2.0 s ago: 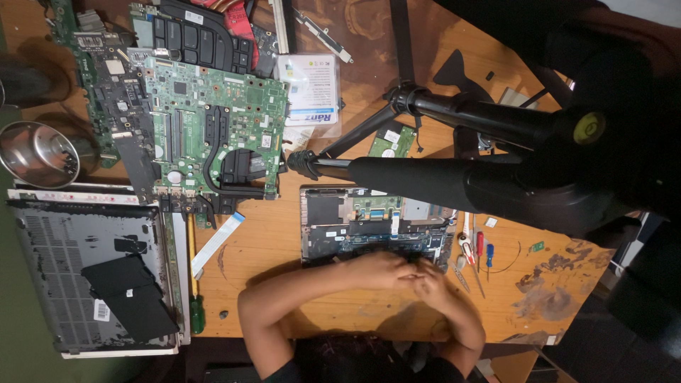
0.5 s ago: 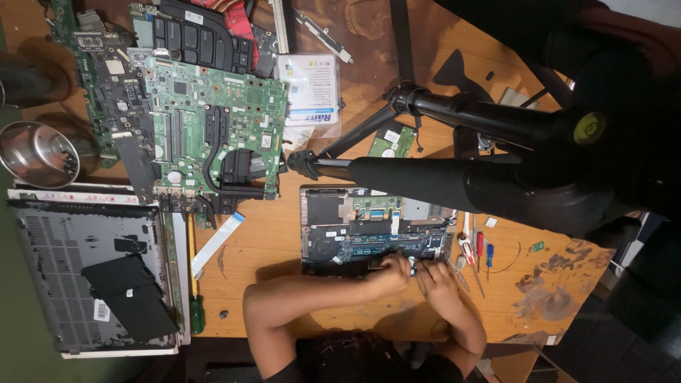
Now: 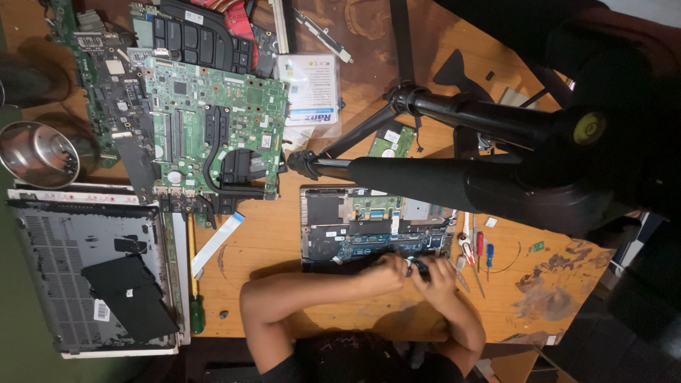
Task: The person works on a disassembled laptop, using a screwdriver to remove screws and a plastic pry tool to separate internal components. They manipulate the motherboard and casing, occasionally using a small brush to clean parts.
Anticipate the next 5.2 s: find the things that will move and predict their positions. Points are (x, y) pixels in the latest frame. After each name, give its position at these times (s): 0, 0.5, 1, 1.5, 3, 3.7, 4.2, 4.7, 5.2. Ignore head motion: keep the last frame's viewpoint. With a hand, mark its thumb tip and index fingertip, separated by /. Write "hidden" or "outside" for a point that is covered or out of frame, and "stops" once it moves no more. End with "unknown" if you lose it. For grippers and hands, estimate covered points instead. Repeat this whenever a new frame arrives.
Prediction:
white and red screwdriver: (466, 248) (466, 248) (466, 248) (466, 248) (466, 248) (467, 249) (503, 299) (370, 324) (345, 307)
left hand: (396, 259)/(391, 254) (388, 252)/(392, 251) (404, 272)/(406, 260) (372, 242)/(374, 240) (320, 210)/(332, 198) (322, 208)/(330, 199) (324, 206)/(328, 199) (318, 208)/(325, 204) (299, 218)/(321, 225)
right hand: (410, 265)/(418, 257) (414, 263)/(419, 256) (419, 261)/(420, 258) (427, 272)/(430, 267) (406, 242)/(405, 237) (463, 261)/(475, 251) (486, 288)/(492, 283) (347, 308)/(352, 301) (323, 282)/(332, 275)

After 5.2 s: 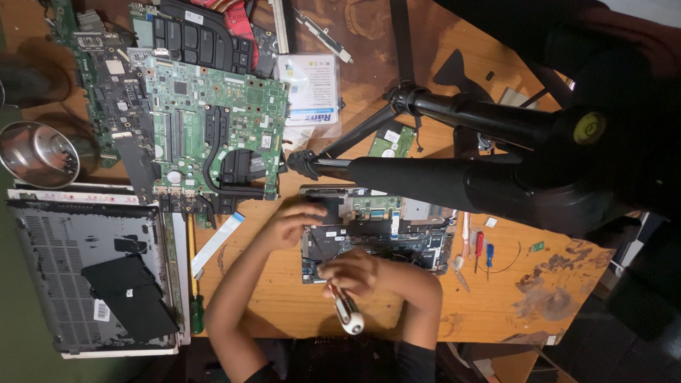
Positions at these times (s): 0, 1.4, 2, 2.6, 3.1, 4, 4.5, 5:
white and red screwdriver: (345, 307) (330, 297) (329, 305) (325, 314) (327, 310) (267, 231) (272, 234) (302, 231)
left hand: (299, 218)/(320, 225) (306, 224)/(313, 223) (314, 248)/(315, 246) (314, 243)/(312, 248) (313, 243)/(312, 248) (307, 235)/(303, 236) (306, 236)/(305, 233) (307, 229)/(307, 230)
right hand: (323, 283)/(332, 275) (311, 280)/(320, 272) (309, 283)/(319, 277) (308, 289)/(318, 284) (308, 287)/(318, 280) (356, 232)/(346, 218) stops

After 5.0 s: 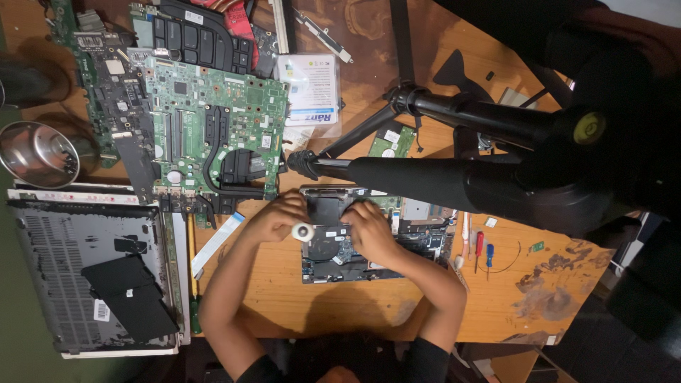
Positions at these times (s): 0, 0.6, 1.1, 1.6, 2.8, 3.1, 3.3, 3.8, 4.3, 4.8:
white and red screwdriver: (302, 231) (298, 240) (313, 285) (309, 296) (302, 280) (311, 292) (309, 292) (320, 280) (297, 295) (290, 308)
right hand: (359, 229)/(347, 221) (353, 232)/(345, 225) (292, 261)/(302, 245) (291, 265)/(312, 256) (297, 284)/(301, 253) (294, 304)/(294, 278) (294, 301)/(298, 279) (312, 299)/(308, 270) (269, 299)/(284, 286) (290, 333)/(290, 313)

